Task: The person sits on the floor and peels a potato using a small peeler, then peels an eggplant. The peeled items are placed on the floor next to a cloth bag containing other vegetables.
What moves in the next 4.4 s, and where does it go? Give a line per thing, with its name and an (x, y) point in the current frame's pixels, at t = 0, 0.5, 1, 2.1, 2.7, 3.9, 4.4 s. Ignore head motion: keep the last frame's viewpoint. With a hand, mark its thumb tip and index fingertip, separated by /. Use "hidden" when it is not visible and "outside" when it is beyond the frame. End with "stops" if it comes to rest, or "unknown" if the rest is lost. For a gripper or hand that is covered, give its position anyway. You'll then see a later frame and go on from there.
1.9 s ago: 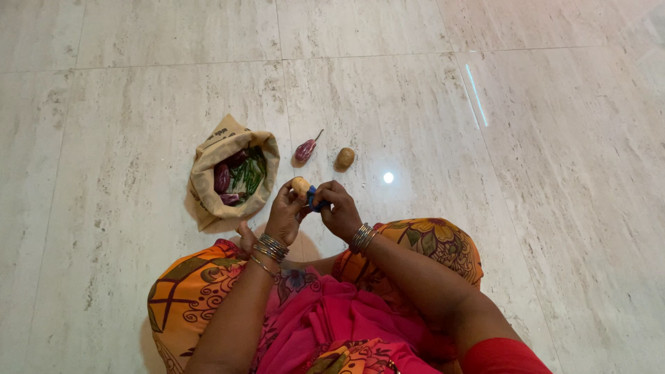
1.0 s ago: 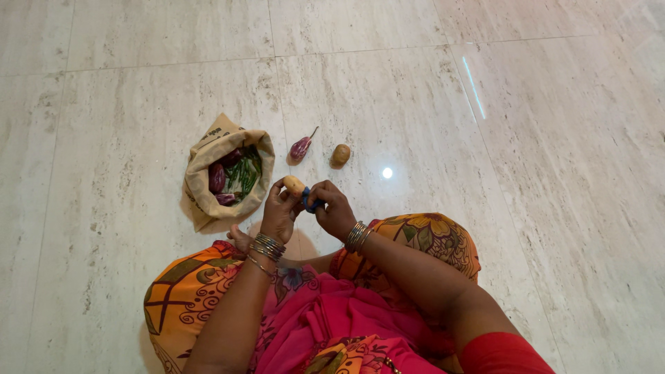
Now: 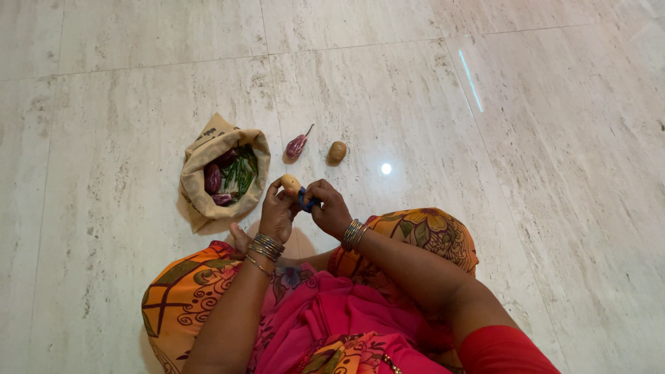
pale oval potato: (293, 187) (316, 196) (297, 186) (304, 190) (300, 184) (304, 187) (306, 187)
small blue cloth: (306, 201) (321, 185) (309, 195) (315, 191) (311, 193) (316, 190) (318, 187)
left hand: (292, 187)/(288, 177) (318, 204)/(315, 179) (300, 190)/(293, 177) (308, 193)/(304, 176) (304, 191)/(295, 171) (308, 194)/(301, 175) (311, 195)/(304, 174)
right hand: (317, 205)/(308, 202) (329, 189)/(324, 184) (319, 200)/(312, 197) (321, 193)/(318, 189) (319, 197)/(313, 195) (319, 193)/(317, 188) (323, 192)/(319, 187)

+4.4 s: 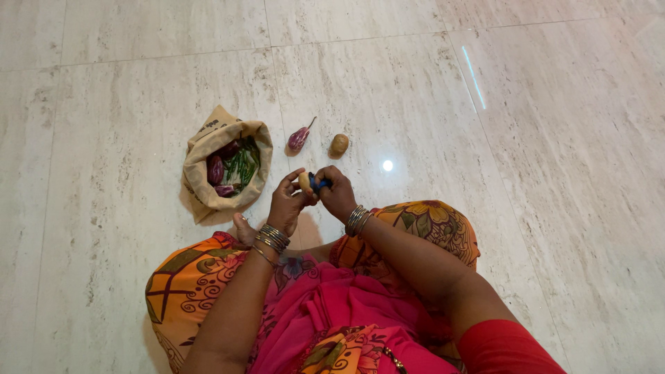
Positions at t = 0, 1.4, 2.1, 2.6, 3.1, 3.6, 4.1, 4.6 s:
left hand: (311, 190)/(304, 170) (314, 191)/(307, 178) (298, 181)/(298, 170) (314, 191)/(316, 178) (297, 180)/(291, 170) (308, 185)/(302, 175) (305, 184)/(303, 167) (304, 182)/(297, 168)
right hand: (323, 187)/(319, 182) (325, 185)/(320, 182) (322, 191)/(315, 189) (328, 183)/(324, 179) (320, 197)/(313, 195) (324, 188)/(320, 187) (330, 182)/(325, 177) (324, 190)/(318, 187)

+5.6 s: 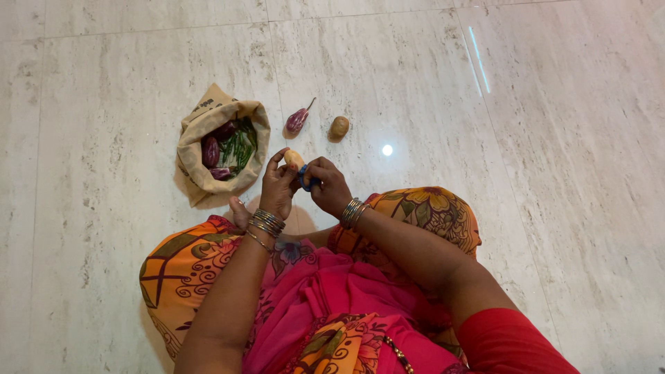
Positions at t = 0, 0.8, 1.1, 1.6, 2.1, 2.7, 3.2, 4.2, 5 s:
pale oval potato: (295, 161) (294, 161) (316, 174) (295, 162) (314, 172) (305, 165) (315, 170) (298, 162) (296, 161)
small blue cloth: (306, 179) (303, 173) (317, 161) (307, 173) (320, 164) (314, 166) (320, 162) (308, 172) (308, 172)
left hand: (294, 163)/(287, 148) (293, 164)/(291, 148) (315, 178)/(315, 161) (297, 165)/(287, 152) (314, 177)/(311, 159) (307, 170)/(303, 156) (309, 171)/(312, 156) (298, 165)/(295, 150) (297, 166)/(292, 152)
right hand: (316, 182)/(309, 181) (317, 182)/(308, 182) (320, 166)/(321, 165) (318, 179)/(312, 178) (324, 167)/(323, 165) (320, 171)/(317, 170) (325, 165)/(323, 165) (318, 177)/(313, 176) (317, 177)/(311, 176)

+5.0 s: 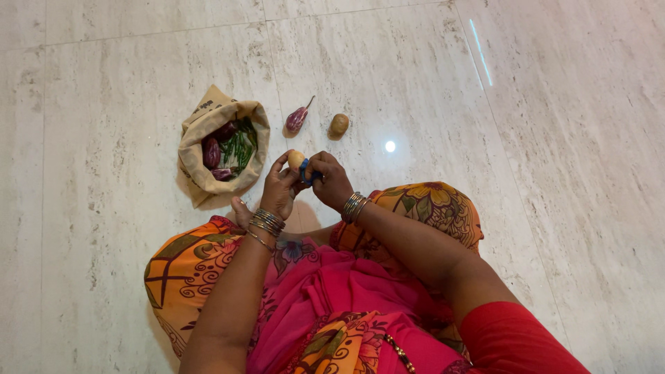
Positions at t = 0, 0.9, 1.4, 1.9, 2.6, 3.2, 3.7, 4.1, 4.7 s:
pale oval potato: (296, 161) (304, 169) (299, 166) (313, 177) (309, 173) (296, 165) (316, 178) (297, 165) (309, 175)
small blue cloth: (308, 172) (315, 167) (309, 170) (316, 165) (313, 166) (310, 171) (321, 165) (308, 173) (314, 166)
left hand: (297, 166)/(292, 153) (297, 169)/(301, 154) (300, 169)/(303, 158) (314, 179)/(312, 164) (315, 180)/(306, 163) (298, 169)/(293, 156) (315, 181)/(317, 167) (299, 168)/(297, 154) (311, 175)/(306, 158)
right hand: (317, 177)/(311, 176) (322, 171)/(318, 168) (319, 177)/(314, 174) (319, 170)/(317, 167) (317, 172)/(317, 167) (318, 175)/(314, 172) (328, 168)/(321, 164) (318, 178)/(313, 176) (324, 170)/(317, 164)

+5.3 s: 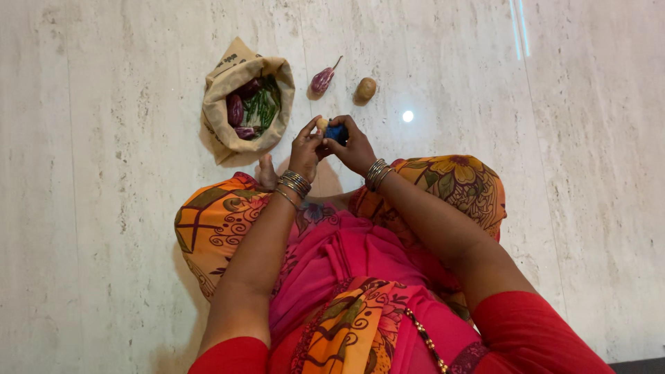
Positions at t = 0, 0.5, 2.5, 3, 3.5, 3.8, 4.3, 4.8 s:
pale oval potato: (323, 126) (388, 101) (383, 99) stops
small blue cloth: (336, 134) (392, 105) (418, 89) (417, 90) (413, 95) (417, 89) (405, 84) (390, 99)
purple eggplant with long stem: (250, 86) (250, 86) (250, 86) (250, 86) (250, 86) (250, 86) (236, 94) (234, 103)
left hand: (321, 132)/(320, 117) (374, 262)/(380, 253) unknown
right hand: (325, 142)/(334, 125) (384, 109)/(394, 94) (418, 101)/(427, 81) (417, 100)/(424, 81) (414, 105)/(419, 86) (417, 101)/(422, 83) (410, 94)/(407, 70) (392, 104)/(389, 83)

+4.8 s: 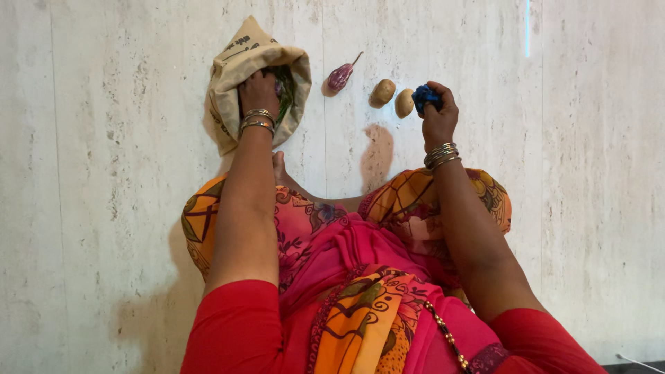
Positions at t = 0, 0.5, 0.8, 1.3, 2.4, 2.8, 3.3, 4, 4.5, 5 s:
small blue cloth: (426, 99) (388, 96) (371, 96) (352, 101) (337, 116) (338, 123) (342, 118) (346, 119) (331, 128) (342, 124)
purple eggplant with long stem: (272, 83) (291, 87) (285, 89) (332, 112) (333, 118) (331, 110) (337, 118) (340, 122) (329, 116) (336, 123)
left hand: (271, 89)/(271, 76) (288, 70)/(295, 75) (286, 74)/(288, 79) (325, 96)/(334, 106) (322, 105)/(336, 116) (316, 103)/(331, 112) (329, 108)/(338, 118) (334, 110)/(342, 124) (319, 108)/(327, 115) (332, 114)/(339, 122)
right hand: (427, 104)/(427, 84) (391, 98)/(394, 83) (374, 98)/(374, 83) (355, 102)/(356, 89) (346, 123)/(338, 114) (338, 133)/(336, 127) (348, 121)/(346, 112) (350, 121)/(347, 114) (339, 137)/(333, 132) (347, 127)/(343, 117)

